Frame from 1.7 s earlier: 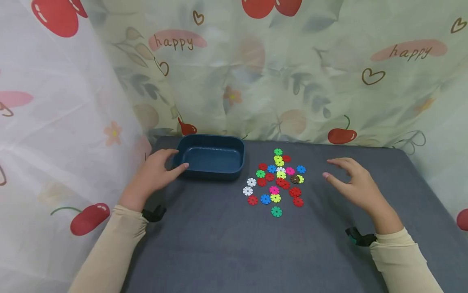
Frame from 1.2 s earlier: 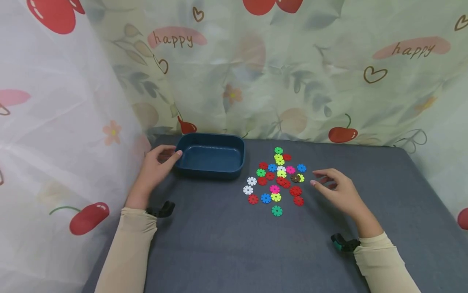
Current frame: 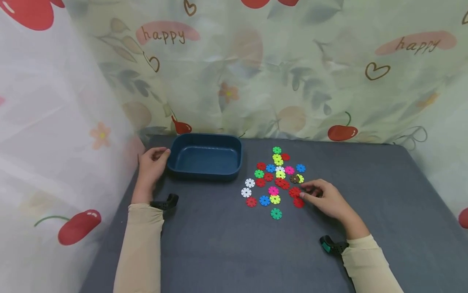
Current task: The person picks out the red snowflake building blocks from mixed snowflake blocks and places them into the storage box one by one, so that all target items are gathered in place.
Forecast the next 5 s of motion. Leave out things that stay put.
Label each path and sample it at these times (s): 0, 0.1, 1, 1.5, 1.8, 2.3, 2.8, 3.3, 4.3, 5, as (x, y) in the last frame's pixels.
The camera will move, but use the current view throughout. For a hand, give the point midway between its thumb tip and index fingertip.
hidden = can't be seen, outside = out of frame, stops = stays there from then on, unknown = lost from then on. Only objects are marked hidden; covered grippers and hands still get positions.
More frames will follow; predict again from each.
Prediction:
red snowflake block: (294, 192) (294, 192) (294, 193) (295, 193) (294, 192) (291, 185) (262, 164) (237, 159) (209, 162) (209, 162)
right hand: (298, 189) (297, 189) (294, 190) (293, 191) (293, 191) (289, 181) (263, 161) (238, 155) (256, 160) (285, 175)

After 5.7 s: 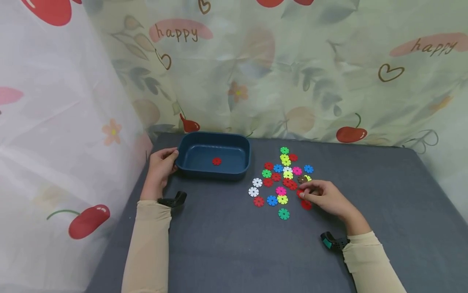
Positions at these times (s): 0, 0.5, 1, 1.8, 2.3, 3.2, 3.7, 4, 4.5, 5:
red snowflake block: (301, 194) (301, 193) (302, 194) (303, 196) (300, 192) (277, 171) (261, 164) (253, 162) (246, 163) (207, 159)
right hand: (298, 191) (298, 191) (299, 192) (300, 191) (299, 187) (277, 167) (261, 160) (253, 158) (246, 156) (256, 159)

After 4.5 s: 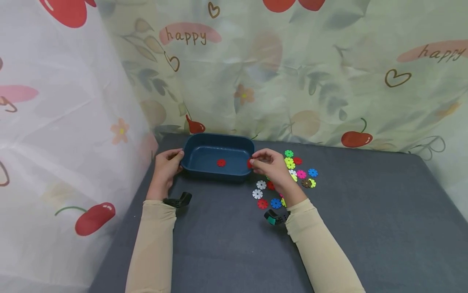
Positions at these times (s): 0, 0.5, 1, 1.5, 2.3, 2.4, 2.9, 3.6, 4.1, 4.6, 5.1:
red snowflake block: (250, 164) (212, 160) stops
red snowflake block: (280, 180) (280, 180) (280, 180) (280, 180) (280, 180) (280, 180) (277, 172) (253, 162) (238, 173) stops
right hand: (251, 158) (261, 161) (273, 172) (278, 176) (277, 179) (277, 179) (275, 170) (253, 158) (245, 159) (262, 159) (283, 171)

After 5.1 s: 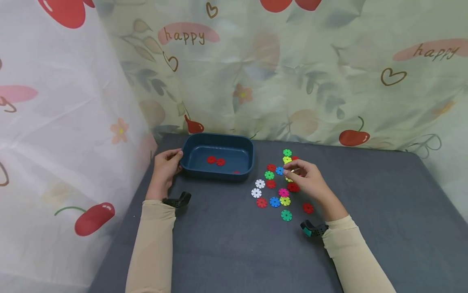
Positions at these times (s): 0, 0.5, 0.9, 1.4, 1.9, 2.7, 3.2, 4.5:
red snowflake block: (292, 186) (292, 186) (292, 186) (292, 187) (293, 187) (295, 185) (293, 183) (250, 161)
right hand: (282, 170) (290, 180) (291, 183) (290, 186) (291, 185) (293, 184) (292, 181) (250, 161)

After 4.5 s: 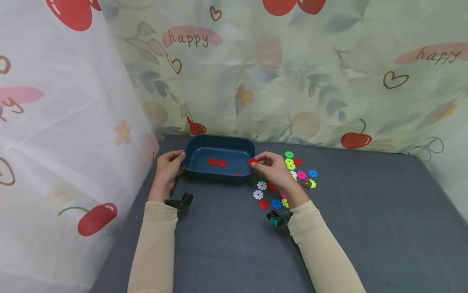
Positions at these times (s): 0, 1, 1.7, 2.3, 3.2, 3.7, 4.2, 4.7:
red snowflake block: (252, 163) (235, 167) stops
red snowflake block: hidden (297, 187) (297, 187) (297, 187) (297, 187) (298, 186) (297, 186) (291, 177)
right hand: (252, 162) (274, 165) (292, 172) (294, 180) (294, 185) (295, 184) (295, 183) (290, 173)

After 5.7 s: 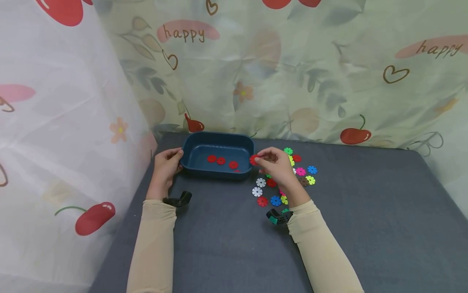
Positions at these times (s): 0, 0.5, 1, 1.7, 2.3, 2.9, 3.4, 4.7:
red snowflake block: (254, 160) (200, 163) stops
red snowflake block: (309, 207) (309, 207) (309, 207) (309, 207) (309, 206) (309, 207) (309, 206) (261, 169)
right hand: (256, 157) (252, 157) (266, 162) (292, 181) (304, 202) (306, 204) (307, 202) (261, 165)

